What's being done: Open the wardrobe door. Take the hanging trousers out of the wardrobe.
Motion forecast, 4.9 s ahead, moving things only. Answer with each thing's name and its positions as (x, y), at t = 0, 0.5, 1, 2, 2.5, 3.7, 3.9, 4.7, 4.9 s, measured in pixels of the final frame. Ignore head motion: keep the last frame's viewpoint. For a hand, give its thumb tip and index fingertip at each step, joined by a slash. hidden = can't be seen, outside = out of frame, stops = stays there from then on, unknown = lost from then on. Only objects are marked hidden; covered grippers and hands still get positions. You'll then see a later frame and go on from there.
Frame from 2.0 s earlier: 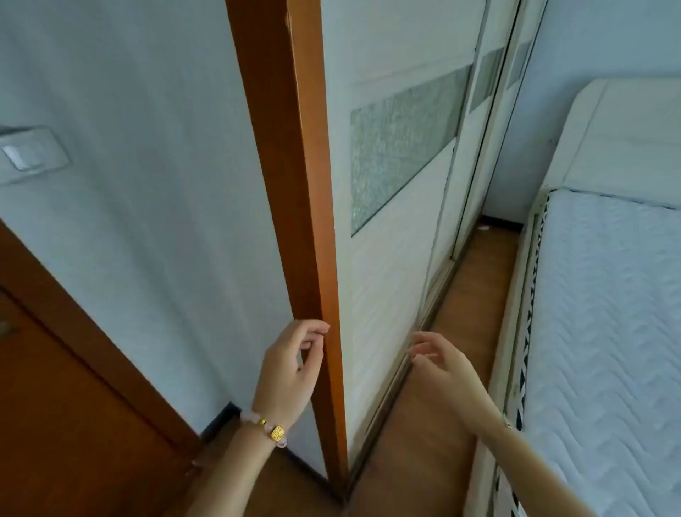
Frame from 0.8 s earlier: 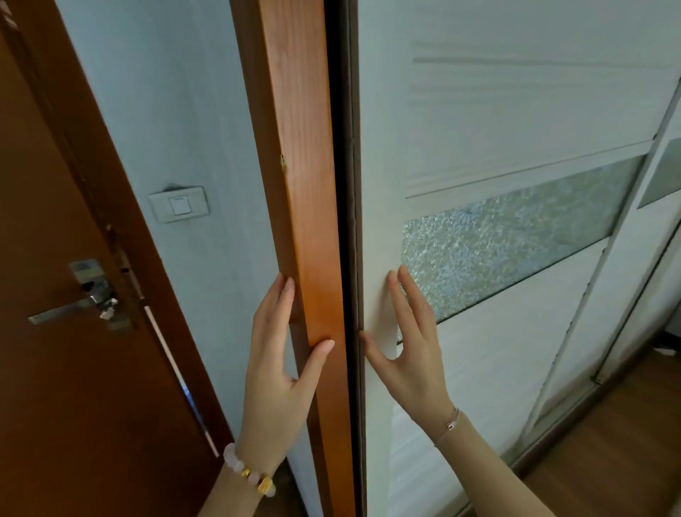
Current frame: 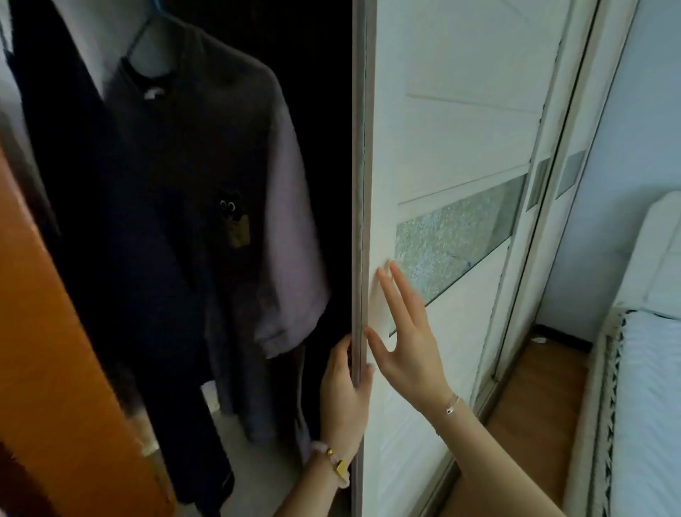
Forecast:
white sliding wardrobe door: (452, 245) (502, 207) (522, 195) (516, 148) stops
black trousers on a purple hanger: hidden (301, 218) (301, 218) (301, 218) (250, 201) (242, 182) (238, 181) (295, 283) (325, 389)
navy shorts on a purple hanger: hidden (349, 211) (349, 211) (349, 211) (339, 182) (336, 164) (334, 164) (369, 273) (397, 347)
left hand: (376, 364)/(356, 330) (441, 308)/(435, 286) (475, 279)/(467, 263) (424, 168)/(421, 153) (293, 35)/(261, 0) (277, 47)/(273, 52) (270, 33)/(249, 33) (334, 185)/(337, 164) (360, 308)/(361, 283)
right hand: (369, 324)/(382, 268) (436, 275)/(449, 229) (472, 246)/(487, 209) (423, 146)/(421, 122) (336, 50)/(326, 66) (338, 51)/(327, 51) (333, 56)/(330, 58) (370, 215)/(362, 215) (395, 293)/(379, 290)

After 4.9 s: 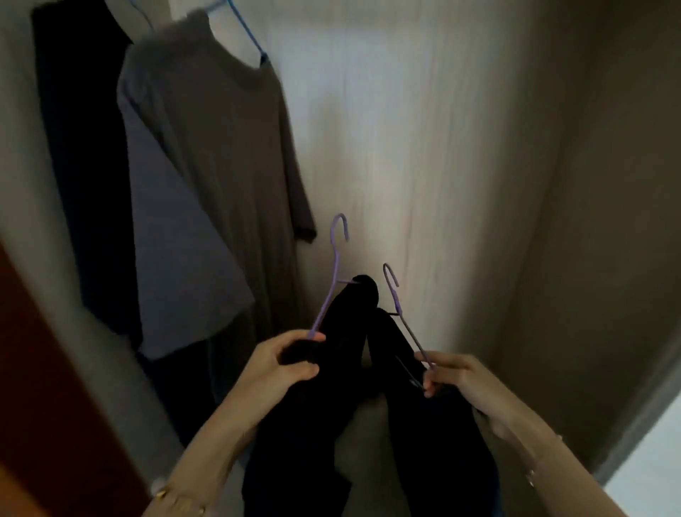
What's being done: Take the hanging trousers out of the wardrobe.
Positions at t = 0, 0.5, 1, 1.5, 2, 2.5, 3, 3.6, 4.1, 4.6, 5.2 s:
black trousers on a purple hanger: (303, 426) outside outside outside hidden hidden hidden hidden hidden hidden hidden
navy shorts on a purple hanger: (436, 442) outside outside outside outside hidden hidden hidden hidden hidden hidden
left hand: (320, 366)/(331, 335) outside outside unknown
right hand: (428, 372)/(414, 355) outside outside outside unknown

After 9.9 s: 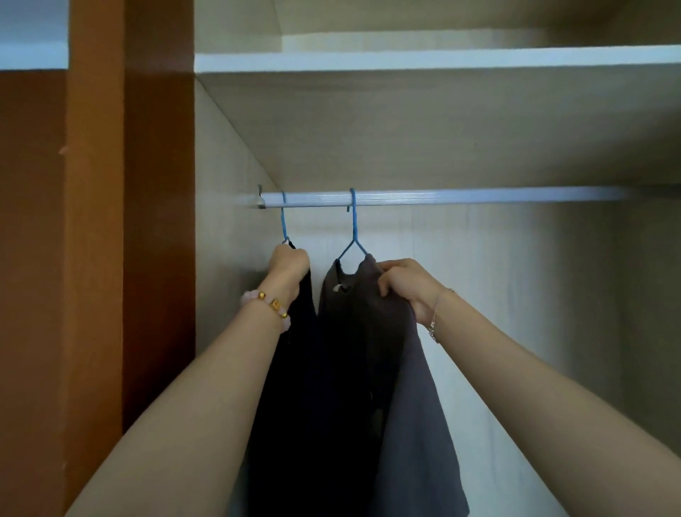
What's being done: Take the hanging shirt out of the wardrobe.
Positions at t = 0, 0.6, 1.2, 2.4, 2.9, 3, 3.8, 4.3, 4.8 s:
gray cat T-shirt on a blue hanger: (383, 405) (397, 394) (431, 466) outside hidden hidden hidden hidden hidden
black logo T-shirt on a blue hanger: (287, 405) (294, 401) (285, 413) outside outside hidden hidden hidden hidden
left hand: (298, 260)/(297, 258) (301, 253)/(298, 251) (297, 238)/(301, 239) outside unknown
right hand: (390, 297)/(371, 287) (415, 298)/(381, 272) (457, 400)/(410, 366) outside unknown

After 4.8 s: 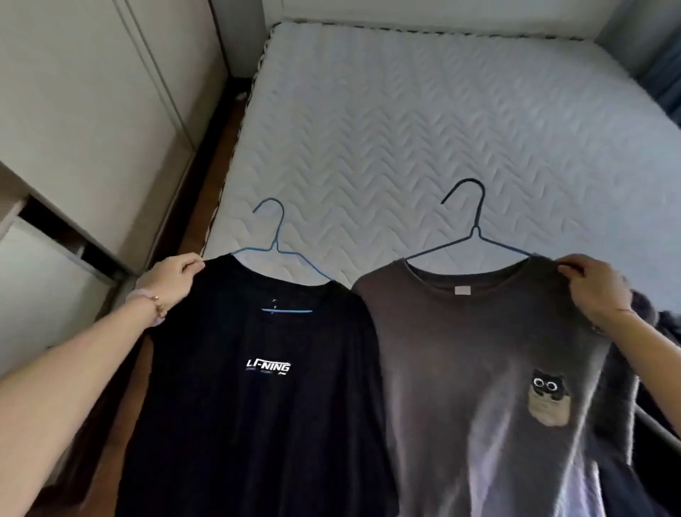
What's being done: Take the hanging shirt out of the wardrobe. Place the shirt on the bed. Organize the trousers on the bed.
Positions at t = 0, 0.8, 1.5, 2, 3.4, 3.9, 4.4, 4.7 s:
black trousers on a purple hanger: (649, 448) (649, 448) (649, 448) (649, 448) (636, 403) (617, 354) (586, 329) (621, 331)
gray cat T-shirt on a blue hanger: (495, 394) (404, 387) stops
left hand: (200, 258)/(207, 269) (323, 410)/(339, 409) outside outside (547, 307)/(525, 296) (537, 251)/(529, 252) (518, 237)/(505, 233) (558, 273)/(547, 251)
right hand: (559, 266)/(552, 263) (497, 399)/(488, 402) outside outside (663, 327)/(658, 309) (662, 268)/(664, 260) (625, 247)/(630, 234) (636, 270)/(642, 247)

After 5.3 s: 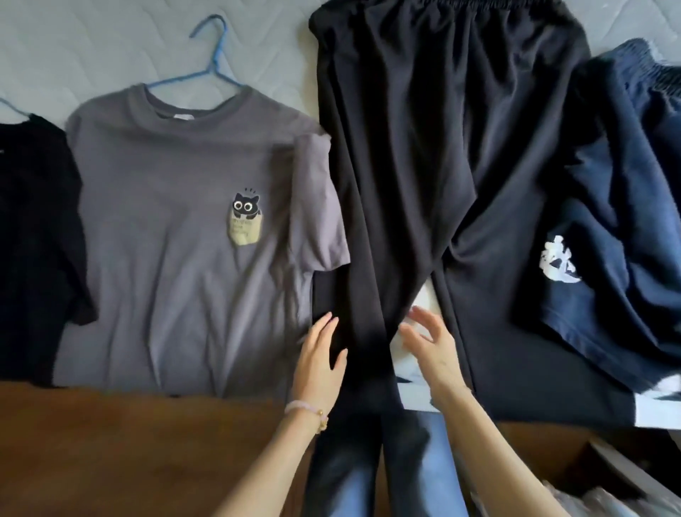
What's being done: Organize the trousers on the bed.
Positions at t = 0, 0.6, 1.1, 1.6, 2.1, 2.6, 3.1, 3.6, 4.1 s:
black trousers on a purple hanger: (447, 192) (448, 200) (446, 213) (449, 216) (451, 220) (440, 227) (438, 207) stops
navy shorts on a purple hanger: (623, 224) (623, 224) (623, 224) (623, 224) (623, 224) (623, 224) (623, 224) (623, 224) (667, 253)
left hand: (345, 344)/(338, 311) (346, 357)/(335, 359) (281, 348)/(282, 342) (372, 362)/(320, 345) (330, 407)/(327, 391) (260, 417)/(263, 396) (287, 409)/(278, 384) (521, 317)/(497, 290) (490, 331)/(498, 352)
right hand: (404, 321)/(409, 304) (402, 324)/(407, 331) (410, 337)/(407, 338) (375, 392)/(377, 381) (456, 399)/(449, 396) (400, 443)/(406, 447) (465, 441)/(460, 440) (655, 375)/(653, 370) (604, 380)/(625, 392)

